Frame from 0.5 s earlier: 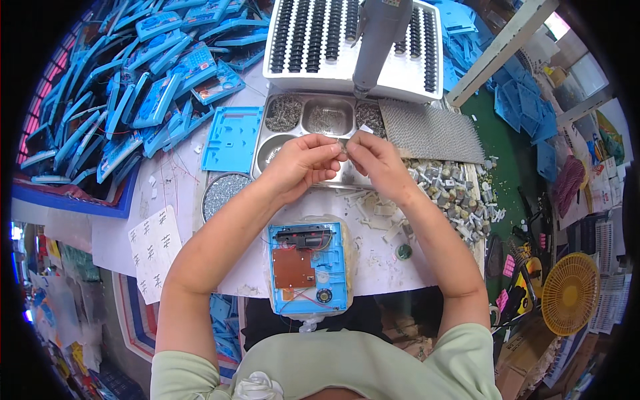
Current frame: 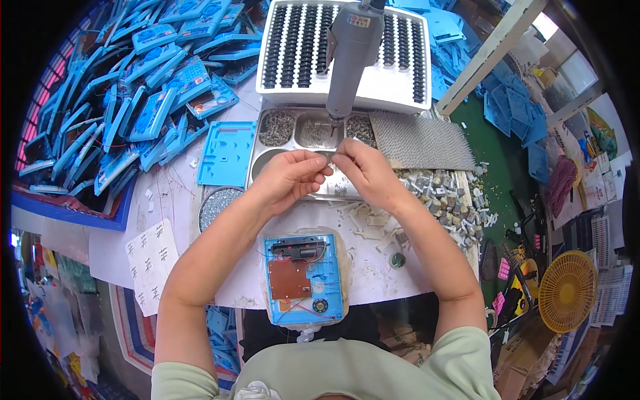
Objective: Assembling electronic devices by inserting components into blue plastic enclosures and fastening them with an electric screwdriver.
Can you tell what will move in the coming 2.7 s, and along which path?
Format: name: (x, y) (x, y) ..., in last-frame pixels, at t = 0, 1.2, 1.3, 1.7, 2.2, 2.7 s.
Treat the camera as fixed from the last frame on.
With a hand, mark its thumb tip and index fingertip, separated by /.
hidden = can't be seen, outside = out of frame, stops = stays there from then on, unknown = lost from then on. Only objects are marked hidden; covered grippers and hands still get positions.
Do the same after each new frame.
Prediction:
small metal springs: (329, 158) (321, 163) (321, 163) (310, 166) (310, 160) (310, 166)
left hand: (322, 159)/(325, 163) (313, 155)/(316, 162) (313, 156)/(316, 162) (303, 156)/(305, 160) (305, 155)/(308, 161) (302, 161)/(304, 164)
right hand: (337, 159)/(341, 162) (329, 168)/(337, 163) (329, 169)/(338, 164) (316, 169)/(326, 167) (316, 160)/(326, 159) (320, 176)/(317, 168)

